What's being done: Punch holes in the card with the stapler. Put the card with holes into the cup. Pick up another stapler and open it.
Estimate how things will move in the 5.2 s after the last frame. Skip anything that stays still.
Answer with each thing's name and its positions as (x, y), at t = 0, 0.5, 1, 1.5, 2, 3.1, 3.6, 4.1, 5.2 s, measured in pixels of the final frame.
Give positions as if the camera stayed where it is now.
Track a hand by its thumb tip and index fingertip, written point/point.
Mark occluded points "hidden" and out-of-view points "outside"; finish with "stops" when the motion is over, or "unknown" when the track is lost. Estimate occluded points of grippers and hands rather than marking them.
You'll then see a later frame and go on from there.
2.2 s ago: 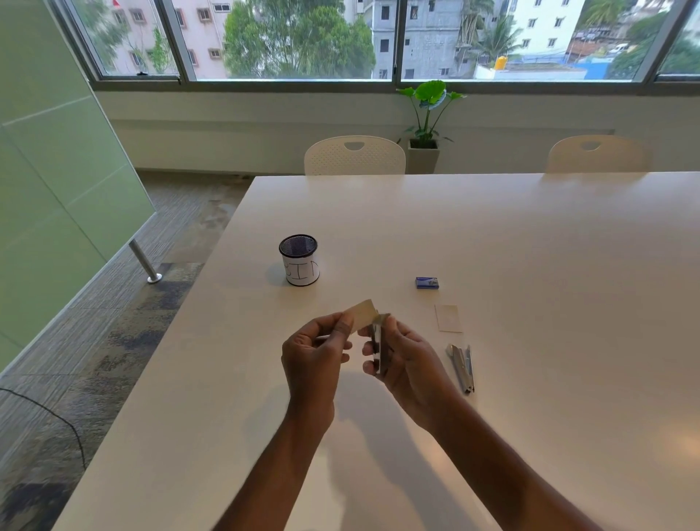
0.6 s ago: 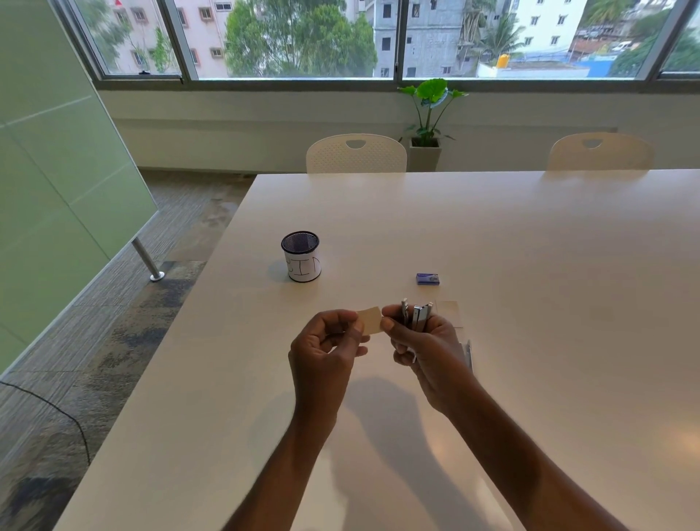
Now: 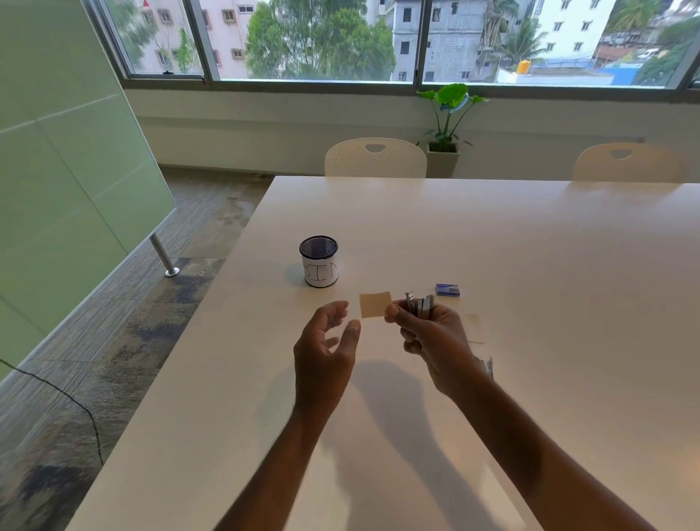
small tan card: (375, 304) (346, 245) (316, 245) hidden hidden hidden hidden hidden hidden
silver metal stapler: (420, 310) (379, 241) (330, 232) (340, 231) (356, 288) (359, 373) stops
left hand: (351, 321)/(345, 304) (343, 349)/(333, 336) (342, 348)/(334, 333) (342, 349)/(333, 332) (338, 349)/(332, 339) (346, 354)/(344, 351) (352, 353)/(351, 354) (346, 338)/(346, 341) (483, 367)/(479, 368)
right hand: (392, 310)/(390, 315) (359, 251)/(360, 252) (324, 245)/(333, 246) (326, 244)/(332, 246) (349, 305)/(343, 290) (350, 387)/(363, 387) (346, 383)/(367, 390) (378, 382)/(403, 391) (474, 383)/(485, 388)

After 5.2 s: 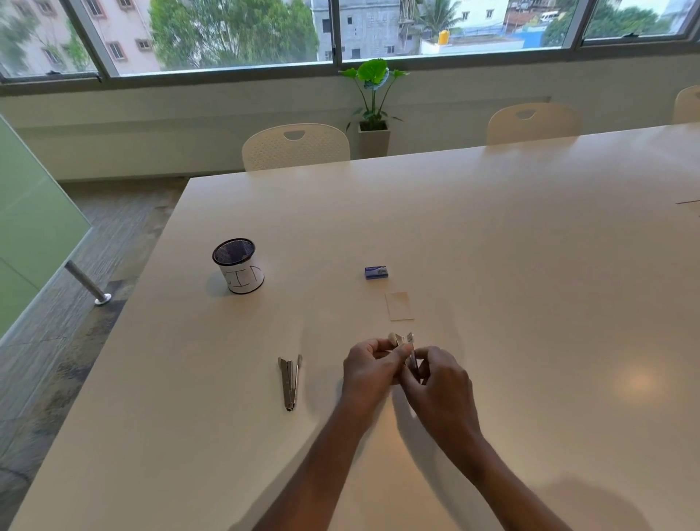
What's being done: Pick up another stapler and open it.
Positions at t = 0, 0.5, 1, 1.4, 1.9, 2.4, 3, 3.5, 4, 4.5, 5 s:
silver metal stapler: (407, 350) (403, 358) (402, 352) (400, 350) (404, 351) (401, 336) (401, 348) (395, 371) (394, 371) (399, 374) (396, 380)
left hand: (408, 346)/(406, 347) (398, 350)/(400, 342) (395, 346)/(396, 337) (393, 345)/(392, 337) (372, 346)/(377, 338) (368, 342)/(370, 329) (379, 345)/(401, 346) (394, 348)/(410, 352) stops
right hand: (401, 362)/(412, 365) (408, 362)/(405, 355) (408, 357)/(403, 347) (407, 356)/(402, 346) (423, 344)/(413, 340) (430, 330)/(418, 324) (425, 325)/(414, 314) (407, 335)/(400, 335) (411, 330)/(404, 317) (416, 335)/(404, 330) (402, 340)/(395, 339)

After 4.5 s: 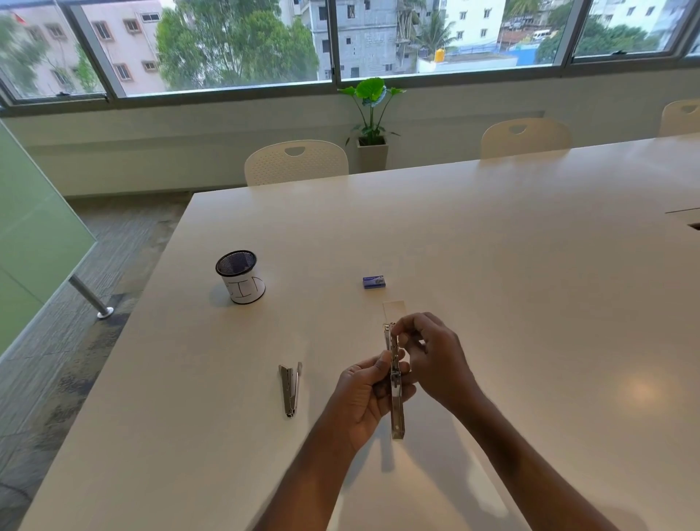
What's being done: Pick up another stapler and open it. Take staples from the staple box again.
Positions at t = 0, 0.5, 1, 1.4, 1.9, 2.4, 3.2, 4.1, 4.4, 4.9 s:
silver metal stapler: (395, 379) (393, 385) (389, 391) (383, 384) (381, 353) (392, 367) (413, 387) stops
left hand: (391, 359)/(407, 360) (386, 358)/(403, 361) (379, 363)/(395, 366) (370, 358)/(388, 361) (383, 356)/(394, 351) (357, 367)/(363, 363) (350, 321)/(347, 312) (374, 284)/(365, 267) (365, 286)/(368, 275) (363, 287)/(364, 276)
right hand: (411, 341)/(399, 336) (397, 346)/(391, 345) (411, 361)/(393, 361) (402, 375)/(388, 376) (384, 376)/(392, 359) (401, 379)/(403, 375) (408, 324)/(412, 318) (387, 286)/(385, 275) stops

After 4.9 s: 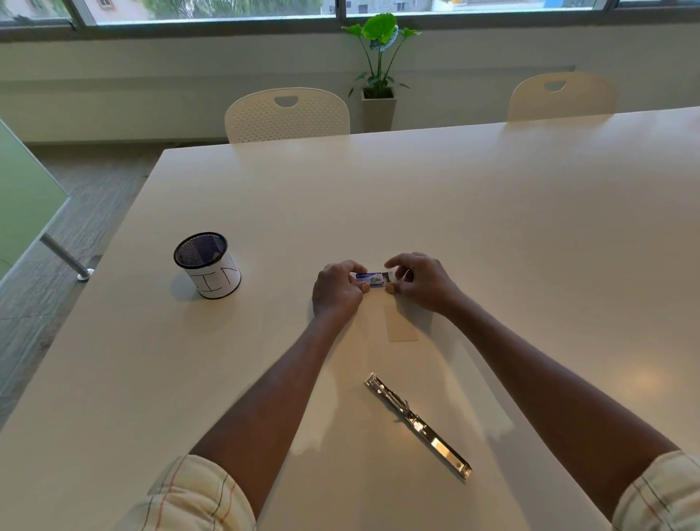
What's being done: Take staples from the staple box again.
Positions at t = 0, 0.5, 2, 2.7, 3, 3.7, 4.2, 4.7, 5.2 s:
right hand: (391, 288)/(388, 271) (392, 282)/(389, 278) (396, 278)/(388, 278) (393, 274)/(394, 275) (387, 276)/(399, 276) (404, 278)/(400, 272) (397, 281)/(392, 278) (392, 279)/(392, 277) (386, 278)/(386, 276)

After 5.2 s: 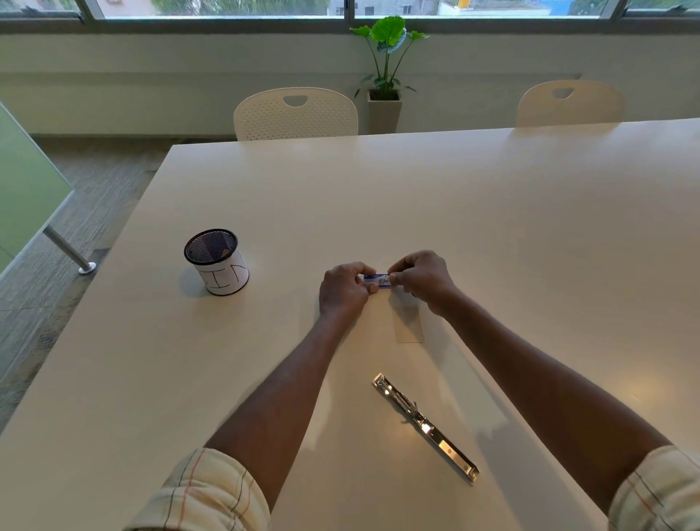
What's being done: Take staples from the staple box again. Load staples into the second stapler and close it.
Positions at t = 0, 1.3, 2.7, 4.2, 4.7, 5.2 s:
silver metal stapler: (424, 426) (424, 426) (402, 425) (403, 408) (407, 412) (387, 439)
small strip of staples: hidden (414, 360) (413, 406) (418, 427) (422, 430) hidden
left hand: (374, 285)/(373, 273) (404, 351)/(406, 349) (420, 428)/(404, 406) (409, 439)/(410, 413) (418, 446)/(415, 415) (377, 480)/(387, 454)
right hand: (394, 279)/(394, 277) (429, 353)/(425, 342) (420, 404)/(415, 405) (426, 423)/(427, 428) (425, 429)/(434, 430) (424, 462)/(419, 450)

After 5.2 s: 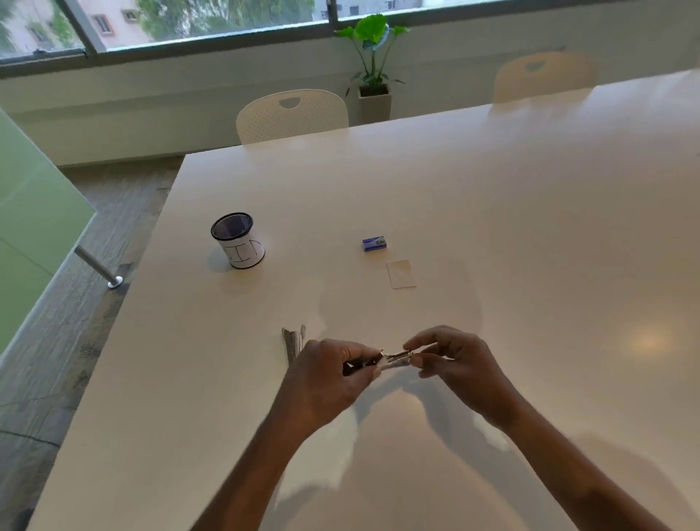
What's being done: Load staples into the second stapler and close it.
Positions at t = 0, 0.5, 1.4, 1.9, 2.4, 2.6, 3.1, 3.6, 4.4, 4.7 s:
silver metal stapler: (388, 358) (376, 372) (376, 364) (378, 367) (385, 373) (395, 361) (377, 362) (386, 363) (382, 354) (387, 350)
left hand: (377, 368)/(383, 351) (367, 373)/(376, 356) (370, 369)/(366, 359) (368, 372)/(378, 362) (382, 388)/(383, 362) (396, 383)/(396, 362) (398, 370)/(401, 351) (392, 355)/(407, 352) (388, 363)/(380, 338) (399, 363)/(386, 330)
right hand: (415, 361)/(408, 349) (395, 380)/(392, 372) (407, 364)/(403, 355) (406, 366)/(403, 356) (410, 355)/(406, 342) (404, 355)/(415, 310) (384, 403)/(389, 330) (381, 391)/(387, 333) (391, 369)/(389, 352) (391, 373)/(389, 346)

